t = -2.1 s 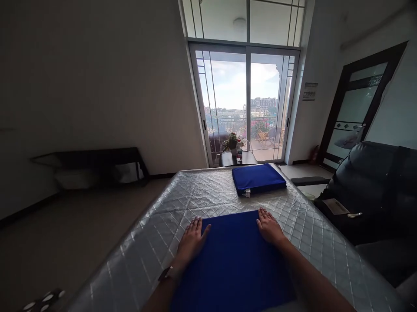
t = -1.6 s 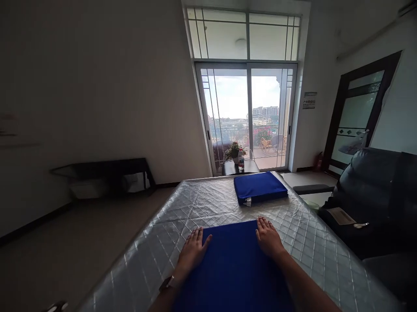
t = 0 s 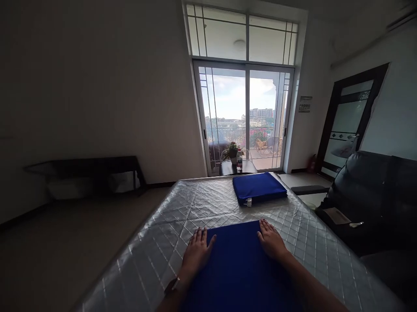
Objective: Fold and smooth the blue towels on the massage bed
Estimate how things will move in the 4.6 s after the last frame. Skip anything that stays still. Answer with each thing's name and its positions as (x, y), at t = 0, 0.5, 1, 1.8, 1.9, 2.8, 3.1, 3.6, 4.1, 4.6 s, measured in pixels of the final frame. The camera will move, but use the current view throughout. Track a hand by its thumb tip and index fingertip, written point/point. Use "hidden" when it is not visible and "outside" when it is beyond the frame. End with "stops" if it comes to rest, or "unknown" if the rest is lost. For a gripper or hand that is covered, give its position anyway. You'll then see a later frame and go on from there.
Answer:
left hand: (214, 240)/(207, 231) (213, 241)/(210, 231) (205, 245)/(212, 236) (233, 252)/(232, 238) (220, 254)/(219, 240) (222, 254)/(217, 240) (268, 263)/(263, 243) (217, 280)/(206, 259) (226, 277)/(221, 256) (264, 304)/(259, 271)
right hand: (258, 233)/(260, 222) (257, 234)/(260, 222) (258, 235)/(259, 223) (258, 236)/(260, 224) (258, 236)/(260, 224) (262, 252)/(263, 237) (264, 256)/(260, 240) (262, 251)/(264, 236) (272, 293)/(273, 269) (272, 295)/(273, 269)

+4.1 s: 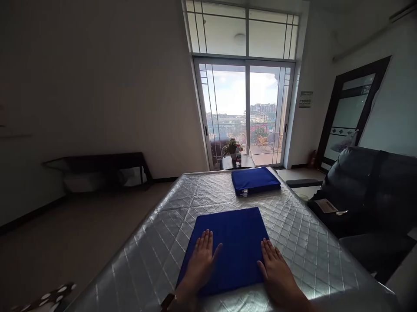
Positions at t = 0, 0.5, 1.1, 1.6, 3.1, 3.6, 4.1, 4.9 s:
left hand: (222, 249)/(219, 234) (252, 267)/(249, 245) (201, 275)/(196, 254) (203, 268)/(196, 252) (210, 229)/(204, 219) (203, 233)/(207, 227) (244, 219)/(246, 212) (203, 227)/(206, 220)
right hand: (258, 260)/(262, 243) (258, 261)/(261, 244) (257, 259)/(259, 244) (251, 231)/(254, 220) (247, 216)/(251, 208) stops

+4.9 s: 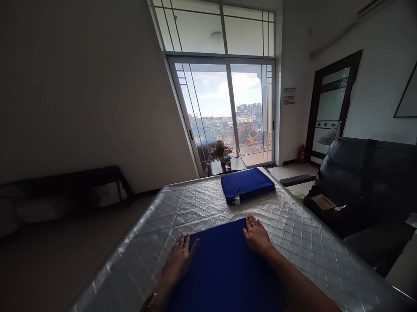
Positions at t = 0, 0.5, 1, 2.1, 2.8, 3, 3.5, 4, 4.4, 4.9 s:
right hand: (244, 229)/(247, 217) (244, 229)/(247, 218) (244, 229)/(247, 217) (245, 229)/(247, 217) (246, 241)/(249, 226) (246, 240)/(249, 226) (249, 243)/(248, 228) (247, 240)/(249, 226) (248, 241)/(249, 226) (252, 278)/(255, 255)

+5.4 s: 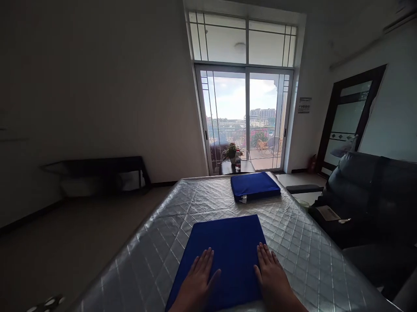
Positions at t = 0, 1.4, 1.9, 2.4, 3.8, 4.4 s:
left hand: (217, 273)/(214, 253) (246, 248)/(243, 234) (222, 245)/(221, 232) unknown
right hand: (255, 266)/(257, 248) (251, 241)/(252, 229) (251, 240)/(252, 228) (250, 239)/(252, 228) (249, 226)/(251, 216) (249, 226)/(252, 216)

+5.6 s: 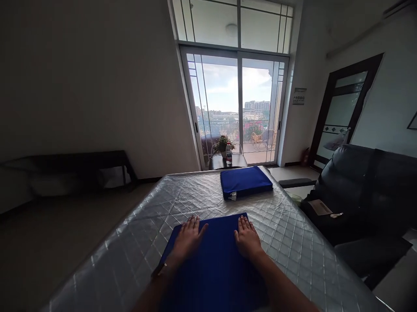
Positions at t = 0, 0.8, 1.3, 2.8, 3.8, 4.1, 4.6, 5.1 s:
left hand: (207, 229)/(200, 220) (186, 236)/(179, 227) (187, 236)/(181, 227) (185, 236)/(184, 226) (189, 236)/(185, 226) (199, 229)/(191, 221) (226, 236)/(229, 225) (189, 238)/(181, 228)

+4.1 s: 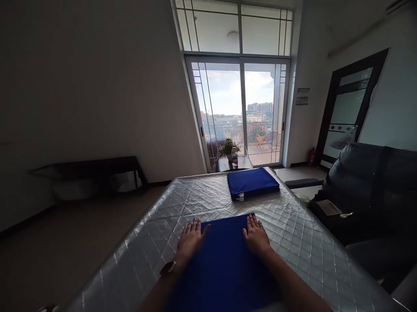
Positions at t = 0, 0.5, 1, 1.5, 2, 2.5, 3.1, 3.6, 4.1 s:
left hand: (210, 229)/(202, 221) (236, 236)/(238, 225) (200, 237)/(193, 228) (204, 233)/(195, 226) (248, 225)/(245, 216) (206, 229)/(198, 222) (222, 227)/(215, 219) (217, 249)/(217, 235) (208, 269)/(205, 249)
right hand: (244, 229)/(248, 218) (245, 230)/(248, 218) (245, 229)/(248, 218) (246, 224)/(249, 214) (248, 225)/(249, 214) (247, 224)/(249, 213) (245, 234)/(248, 222) (245, 234)/(247, 222) (247, 265)/(248, 247)

